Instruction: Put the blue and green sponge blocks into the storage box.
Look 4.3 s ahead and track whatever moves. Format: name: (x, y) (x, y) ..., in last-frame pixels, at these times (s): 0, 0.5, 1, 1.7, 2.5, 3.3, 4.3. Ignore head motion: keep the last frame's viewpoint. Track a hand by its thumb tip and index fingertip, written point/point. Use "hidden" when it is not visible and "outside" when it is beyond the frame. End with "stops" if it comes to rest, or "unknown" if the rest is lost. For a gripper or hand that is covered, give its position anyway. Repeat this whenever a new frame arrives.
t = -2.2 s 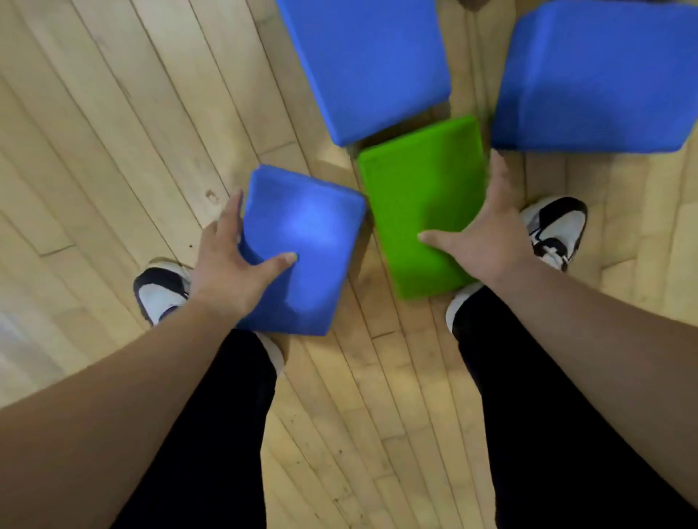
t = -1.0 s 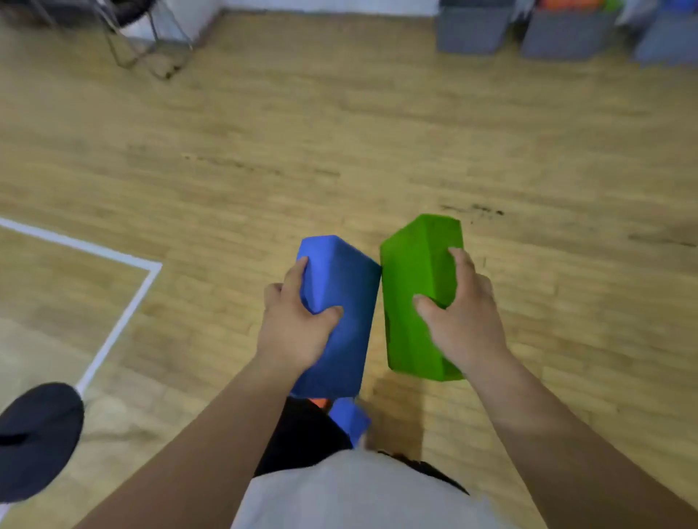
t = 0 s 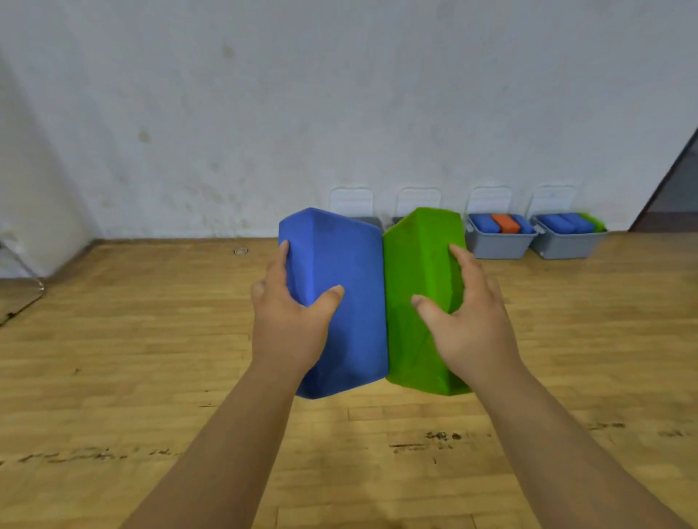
blue sponge block: (335, 302) (325, 218) (321, 190) (320, 174) (324, 187) (339, 243) (378, 245)
green sponge block: (426, 301) (388, 212) (383, 192) (368, 178) (367, 199) (361, 251) (361, 251)
left hand: (338, 283)/(283, 237) (339, 184)/(304, 159) (327, 161)/(306, 145) (325, 145)/(311, 135) (327, 158)/(317, 153) (341, 214)/(333, 215) (367, 228)/(364, 231)
right hand: (417, 292)/(456, 239) (389, 186)/(404, 155) (373, 165)/(386, 145) (359, 149)/(369, 138) (356, 165)/(364, 160) (349, 221)/(353, 222) (372, 227)/(375, 220)

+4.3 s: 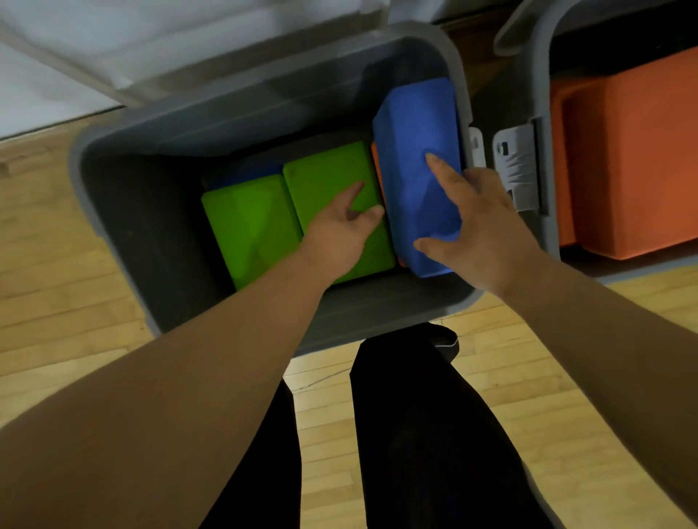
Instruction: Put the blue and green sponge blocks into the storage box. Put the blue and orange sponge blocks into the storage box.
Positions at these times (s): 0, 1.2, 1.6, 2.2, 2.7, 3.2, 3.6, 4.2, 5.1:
blue sponge block: (420, 175) (439, 231) stops

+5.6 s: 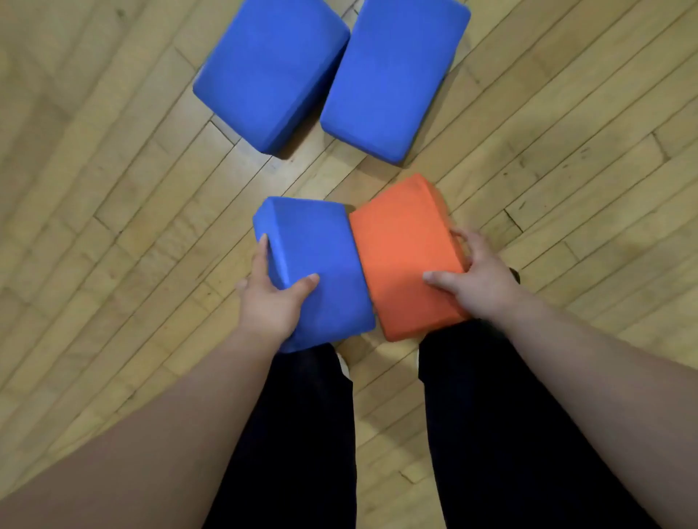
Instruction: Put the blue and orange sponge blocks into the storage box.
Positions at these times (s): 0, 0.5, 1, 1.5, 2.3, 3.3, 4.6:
blue sponge block: (316, 273) hidden hidden hidden hidden hidden outside
orange sponge block: (409, 257) hidden hidden hidden hidden hidden outside

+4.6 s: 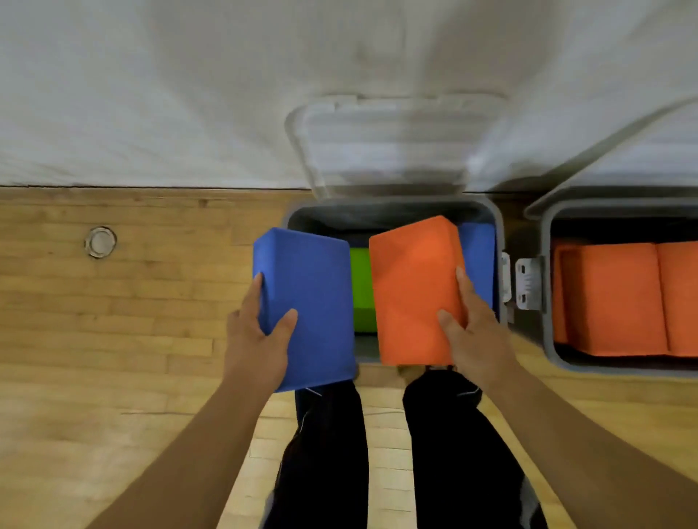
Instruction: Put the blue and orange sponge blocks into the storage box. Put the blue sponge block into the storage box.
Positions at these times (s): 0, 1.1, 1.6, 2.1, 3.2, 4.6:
blue sponge block: (306, 309) (355, 292) stops
left hand: (289, 309)/(255, 273) (358, 325)/(333, 292) (268, 411)/(265, 317) outside/(289, 424) outside outside
right hand: (441, 307)/(465, 263) (431, 319)/(440, 282) (500, 398)/(537, 280) (691, 410)/(621, 265) outside outside

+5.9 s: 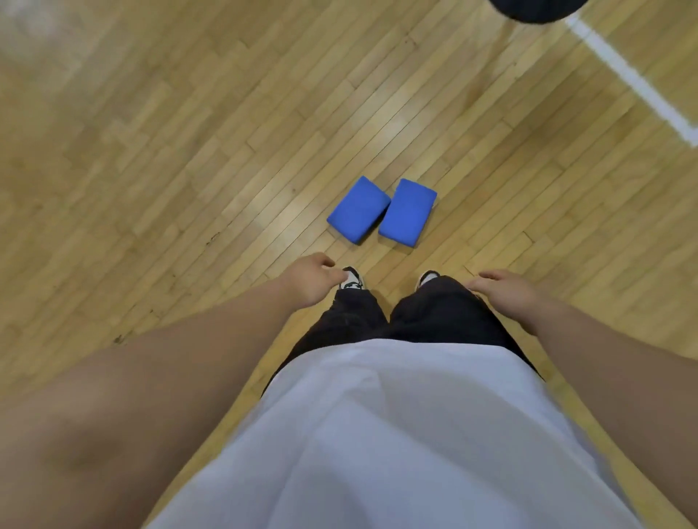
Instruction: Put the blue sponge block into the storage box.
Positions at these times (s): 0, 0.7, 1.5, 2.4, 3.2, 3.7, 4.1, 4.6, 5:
blue sponge block: (358, 209) (358, 209) (366, 207) outside hidden hidden hidden hidden hidden
blue sponge block: (408, 213) (408, 213) (415, 208) outside hidden hidden hidden hidden outside
left hand: (346, 269)/(334, 262) (358, 182)/(349, 164) (373, 201)/(364, 178) outside unknown
right hand: (464, 281)/(475, 272) (413, 191)/(445, 188) (414, 207)/(434, 207) outside unknown

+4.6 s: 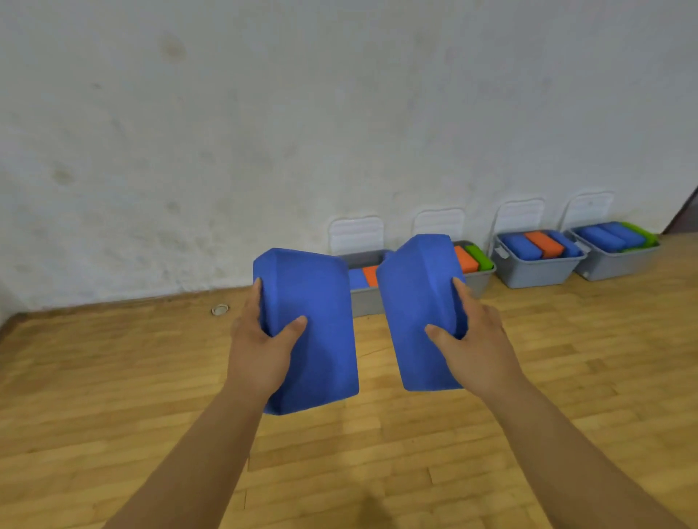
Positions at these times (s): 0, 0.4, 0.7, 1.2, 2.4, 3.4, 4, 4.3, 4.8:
blue sponge block: (392, 262) (392, 262) (392, 262) (392, 262) (392, 262) (391, 266) (383, 243) (374, 242) (364, 256)
blue sponge block: (309, 329) (338, 244) (358, 197) (349, 171) (353, 248) (364, 249) stops
blue sponge block: (423, 313) (413, 256) (412, 217) (391, 202) (374, 275) stops
left hand: (302, 315)/(258, 277) (331, 246)/(303, 223) (348, 205)/(322, 189) (343, 185)/(324, 175) (343, 258)/(333, 252) (370, 269)/(363, 263) (370, 269)/(362, 263) (360, 238)/(354, 235) (375, 258)/(363, 253)
right hand: (431, 323)/(460, 274) (418, 257)/(437, 229) (416, 215)/(427, 194) (393, 198)/(402, 183) (382, 265)/(380, 262) (384, 263)/(385, 254) (383, 246)/(382, 235) (381, 239)/(386, 231) (376, 266)/(376, 258)

